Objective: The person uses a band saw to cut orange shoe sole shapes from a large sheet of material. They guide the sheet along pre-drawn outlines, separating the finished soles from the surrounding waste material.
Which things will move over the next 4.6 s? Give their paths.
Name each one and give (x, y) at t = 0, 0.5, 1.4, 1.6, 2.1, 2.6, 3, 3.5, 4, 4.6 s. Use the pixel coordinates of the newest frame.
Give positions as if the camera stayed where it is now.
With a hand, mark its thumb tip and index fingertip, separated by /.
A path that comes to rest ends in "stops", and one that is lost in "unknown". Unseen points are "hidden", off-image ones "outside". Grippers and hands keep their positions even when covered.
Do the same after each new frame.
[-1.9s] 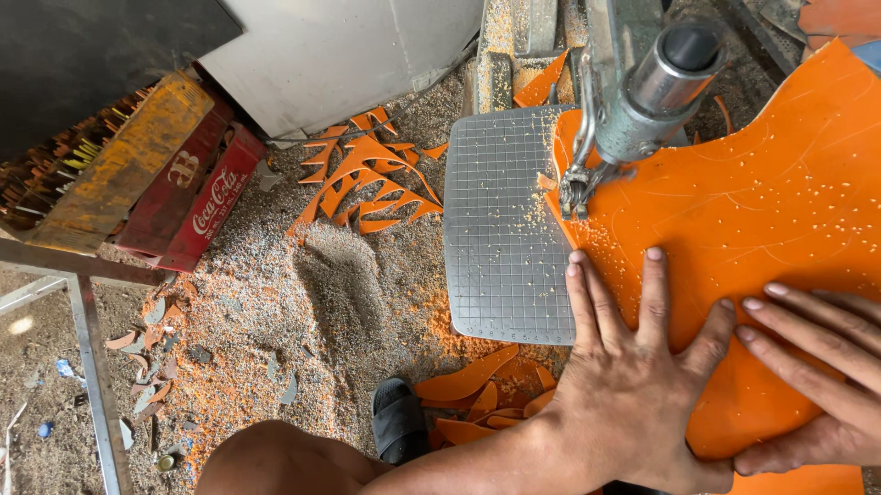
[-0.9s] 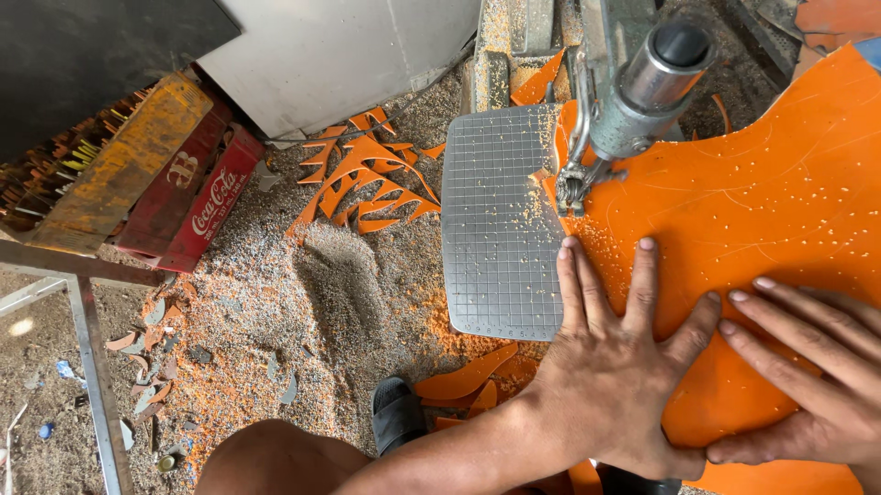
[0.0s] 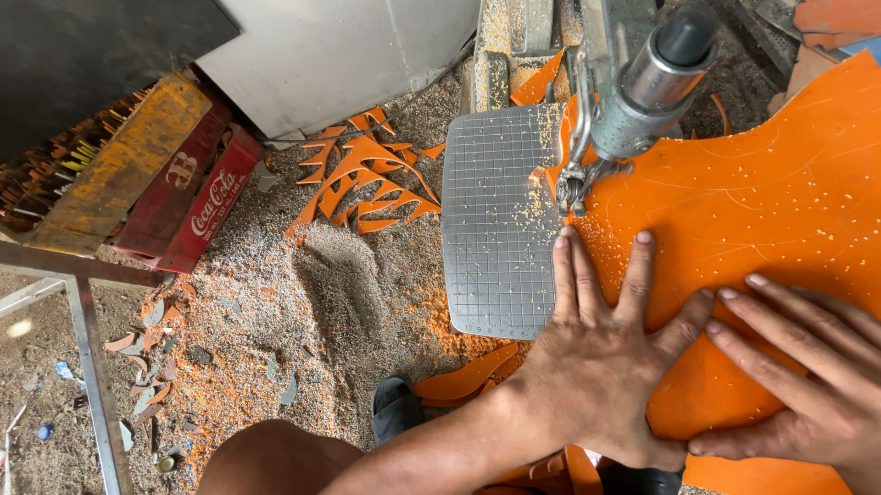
large orange sheet with drawn outlines: (743, 250) (738, 249) (737, 257) (739, 257) (737, 254) (735, 255) (736, 255) (733, 259) stops
left hand: (677, 470)/(703, 290) (670, 453)/(685, 282) (634, 432)/(604, 352) (632, 429)/(595, 359) (630, 424)/(583, 354) (621, 423)/(577, 349) (611, 424)/(570, 344) (595, 410)/(562, 340) (584, 410)/(555, 332) (571, 409)/(550, 323)
right hand: (687, 434)/(721, 325) (677, 424)/(713, 314) (647, 419)/(692, 316) (648, 426)/(693, 319) (649, 416)/(697, 311) (648, 417)/(695, 311) (637, 410)/(688, 308) (615, 397)/(673, 307) (603, 392)/(664, 306) (599, 391)/(656, 304)

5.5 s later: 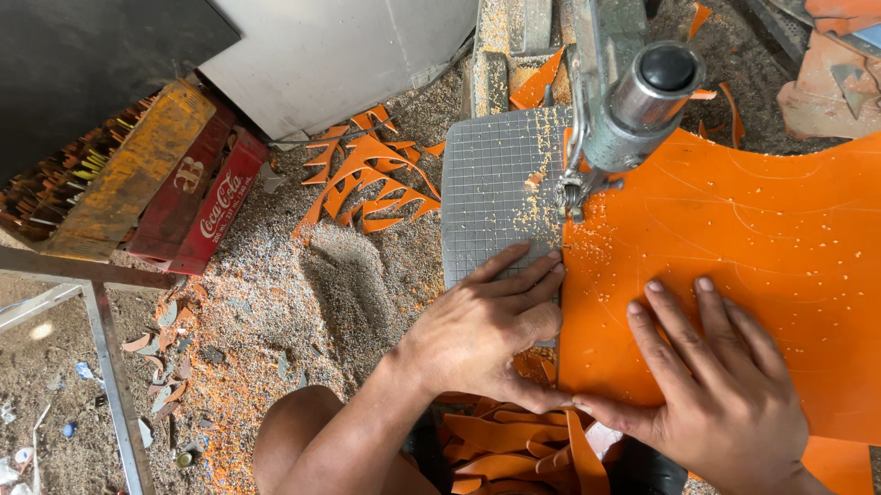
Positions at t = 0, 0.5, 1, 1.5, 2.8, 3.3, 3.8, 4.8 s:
large orange sheet with drawn outlines: (730, 272) (725, 276) (725, 277) (723, 279) (716, 273) (710, 272) (706, 271) (703, 269)
left hand: (561, 401)/(549, 315) (547, 393)/(528, 326) (540, 387)/(515, 318) (529, 376)/(514, 309) (567, 380)/(552, 316) (564, 375)/(549, 312) (557, 368)/(547, 305) (552, 355)/(542, 296)
right hand: (585, 389)/(643, 309) (572, 388)/(626, 306) (563, 384)/(614, 301) (555, 372)/(606, 294) (805, 415)/(832, 336) (787, 412)/(813, 340) (770, 403)/(795, 338) (767, 379)/(790, 322)

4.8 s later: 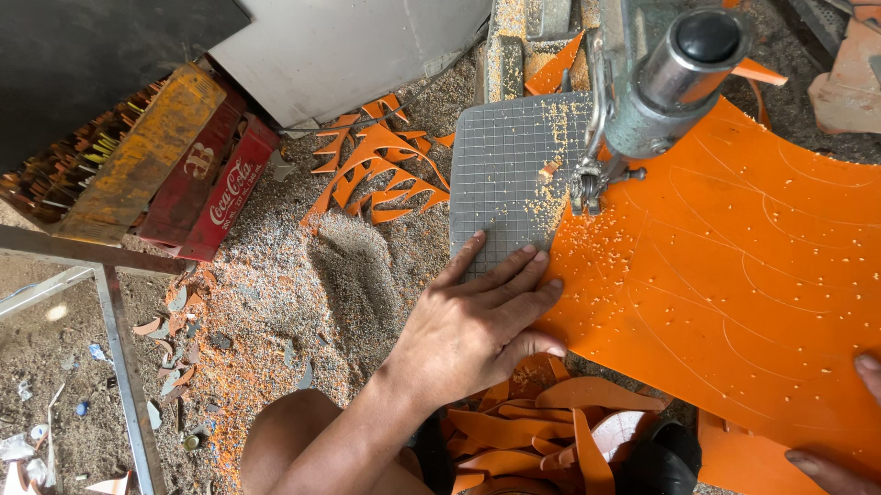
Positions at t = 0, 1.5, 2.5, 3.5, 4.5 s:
large orange sheet with drawn outlines: (724, 267) (721, 260) (717, 261) (708, 249) (714, 243)
left hand: (560, 352)/(552, 290) (548, 330)/(546, 266) (543, 314)/(546, 252) (548, 313)/(538, 252) (542, 296)/(537, 238)
right hand: (787, 385)/(814, 326) (791, 372)/(806, 325) (787, 364)/(792, 326) (806, 334)/(802, 305) (820, 351)/(800, 319)

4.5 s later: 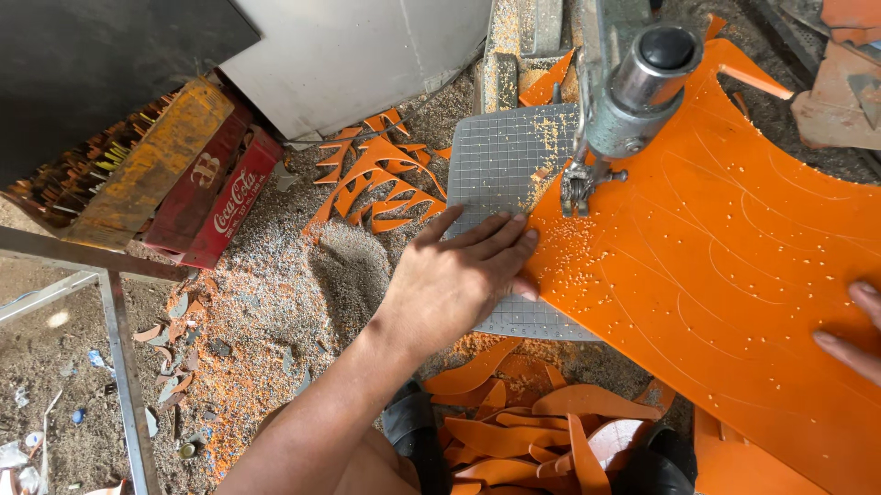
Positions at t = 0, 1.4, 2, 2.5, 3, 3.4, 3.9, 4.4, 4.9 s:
large orange sheet with drawn outlines: (699, 247) (699, 248) (695, 247) (686, 244) (691, 253) (693, 258) (697, 270) (682, 287) (656, 303)
left hand: (534, 293)/(530, 238) (529, 279)/(529, 226) (524, 272)/(527, 218) (520, 263)/(528, 210) (514, 248)/(524, 200) (512, 232)/(523, 190) (511, 310)/(474, 328) (602, 423)/(616, 396) (534, 412)/(547, 415)
right hand: (807, 355)/(787, 324) (813, 307)/(775, 345) (837, 324)/(808, 321) unknown

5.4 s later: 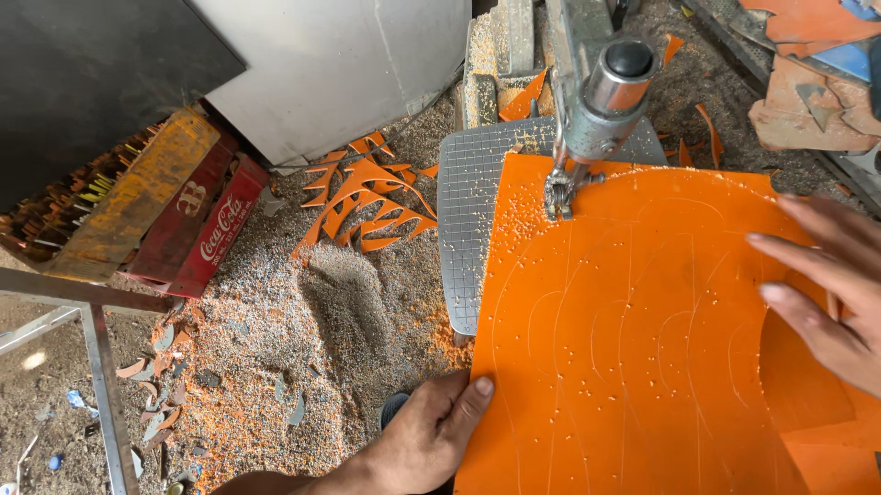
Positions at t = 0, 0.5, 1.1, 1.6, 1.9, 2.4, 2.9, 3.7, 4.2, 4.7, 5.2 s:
large orange sheet with drawn outlines: (617, 311) (574, 314) (516, 299) (498, 296) (486, 293) (484, 287) (487, 279) (493, 275) (487, 265) (484, 256) (485, 252)
left hand: (489, 383)/(491, 415) (439, 350)/(426, 391) (473, 399)/(423, 314) (480, 445)/(490, 376) (442, 413)/(492, 342) (411, 396)/(499, 331) (414, 386)/(502, 319) (545, 342)/(533, 278) (537, 326)/(533, 266) (534, 319)/(530, 257) (534, 312)/(531, 250)
right hand: (770, 283)/(770, 236) (691, 292)/(717, 217) (648, 358)/(709, 286) outside/(667, 321) outside/(644, 335) (608, 456)/(619, 349) (585, 486)/(621, 347) (555, 446)/(584, 364) (554, 432)/(569, 362) (551, 422)/(559, 358) (550, 411)/(555, 346)

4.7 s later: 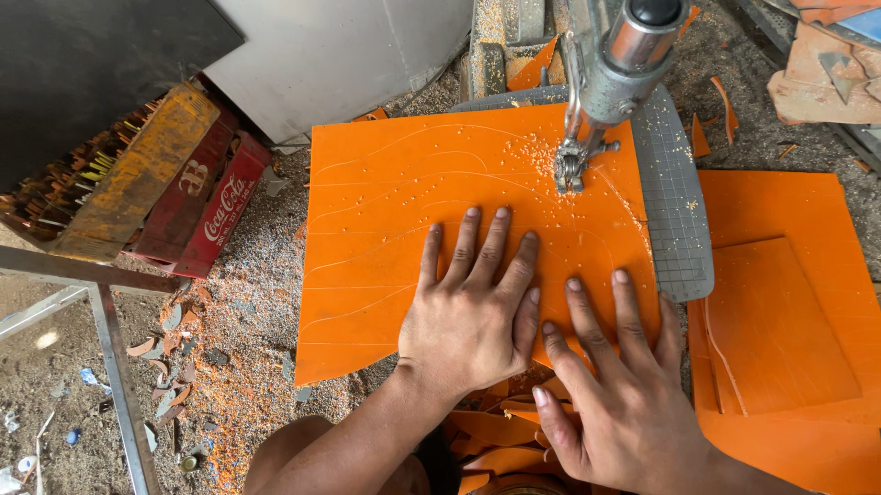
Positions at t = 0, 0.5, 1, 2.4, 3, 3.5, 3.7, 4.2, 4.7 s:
large orange sheet with drawn outlines: (480, 231) (481, 227) (481, 228) (482, 217) (479, 213) (479, 209) (478, 208) (477, 203) (473, 196)
left hand: (530, 293)/(527, 232) (530, 287)/(527, 224) (528, 287)/(525, 221) (521, 277)/(528, 221) (520, 276)/(528, 215) (521, 272)/(529, 209) (519, 266)/(528, 208) (521, 258)/(530, 204) (521, 253)/(529, 200)
right hand: (544, 394)/(554, 332) (544, 383)/(551, 321) (544, 384)/(549, 332) (547, 361)/(553, 294) (546, 356)/(547, 292) (556, 350)/(552, 285) (556, 347)/(552, 284) (552, 339)/(552, 279) (541, 336)/(546, 275)

